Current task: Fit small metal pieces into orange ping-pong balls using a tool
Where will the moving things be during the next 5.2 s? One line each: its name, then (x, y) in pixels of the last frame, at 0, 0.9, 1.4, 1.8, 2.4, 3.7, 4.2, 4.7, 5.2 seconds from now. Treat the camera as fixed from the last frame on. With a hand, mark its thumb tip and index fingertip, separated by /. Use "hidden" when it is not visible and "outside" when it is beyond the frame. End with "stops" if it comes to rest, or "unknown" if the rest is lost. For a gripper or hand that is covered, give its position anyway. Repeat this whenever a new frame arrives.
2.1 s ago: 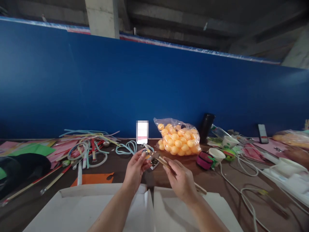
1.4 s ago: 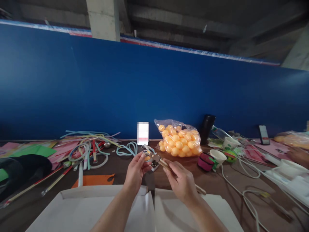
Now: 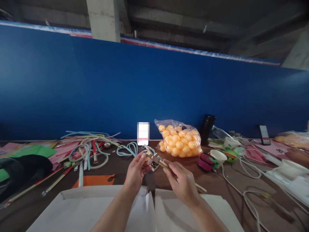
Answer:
orange ping-pong ball studded with metal tacks: (147, 158) (146, 157) (145, 156) (140, 154) (142, 155) (145, 157) stops
wooden-handled hammer: (167, 166) (166, 167) (164, 168) (177, 176) (184, 183) stops
left hand: (145, 155)/(146, 152) (145, 155)/(145, 153) (143, 155)/(144, 153) (140, 153)/(138, 151) (142, 155)/(140, 151) (147, 158)/(144, 152) stops
right hand: (167, 170)/(163, 161) (167, 170)/(162, 161) (167, 170)/(162, 162) (172, 179)/(167, 172) (170, 173)/(165, 171) (154, 163)/(153, 164) (153, 164)/(153, 164) (157, 158)/(156, 160) (155, 151)/(156, 152)

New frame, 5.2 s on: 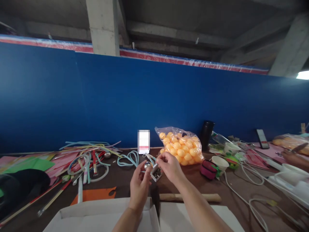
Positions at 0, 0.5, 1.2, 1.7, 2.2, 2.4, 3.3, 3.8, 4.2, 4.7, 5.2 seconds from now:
orange ping-pong ball studded with metal tacks: (148, 166) (154, 167) (157, 169) (157, 170) stops
small metal thumbtack: (157, 160) (162, 168) (162, 168) (162, 168) hidden hidden hidden hidden hidden hidden hidden
left hand: (149, 168)/(146, 161) (151, 167)/(152, 160) (154, 170)/(156, 162) (154, 168)/(156, 167) (157, 171)/(158, 165) stops
right hand: (158, 160)/(159, 162) (163, 170)/(163, 173) (164, 171)/(164, 172) (165, 172)/(164, 173) (165, 172)/(164, 172) (165, 172)/(164, 172) (165, 173)/(165, 173) (165, 173)/(165, 173) (165, 173)/(165, 174) stops

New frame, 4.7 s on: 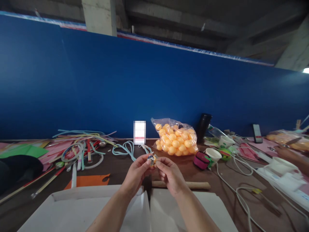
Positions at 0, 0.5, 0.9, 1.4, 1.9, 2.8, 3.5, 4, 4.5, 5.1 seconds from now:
orange ping-pong ball studded with metal tacks: (152, 160) (152, 160) (153, 161) (152, 163) (153, 162) (144, 158) (138, 155) (141, 155) stops
wooden-handled hammer: (180, 186) (180, 186) (180, 186) (180, 186) (180, 186) (178, 185) (173, 176) (168, 160) (165, 159) (157, 163)
left hand: (150, 161)/(153, 156) (151, 161)/(153, 156) (152, 162)/(154, 157) (152, 163)/(154, 158) (152, 162)/(154, 157) (145, 156)/(144, 153) (137, 154)/(136, 152) (140, 154)/(139, 151) stops
right hand: (158, 162)/(158, 163) (157, 162)/(158, 165) (157, 163)/(158, 166) (156, 163)/(159, 167) (156, 162)/(159, 165) (166, 190)/(164, 180) (169, 176)/(166, 172) (167, 162)/(167, 157) (165, 162)/(161, 159) (160, 167)/(155, 160)

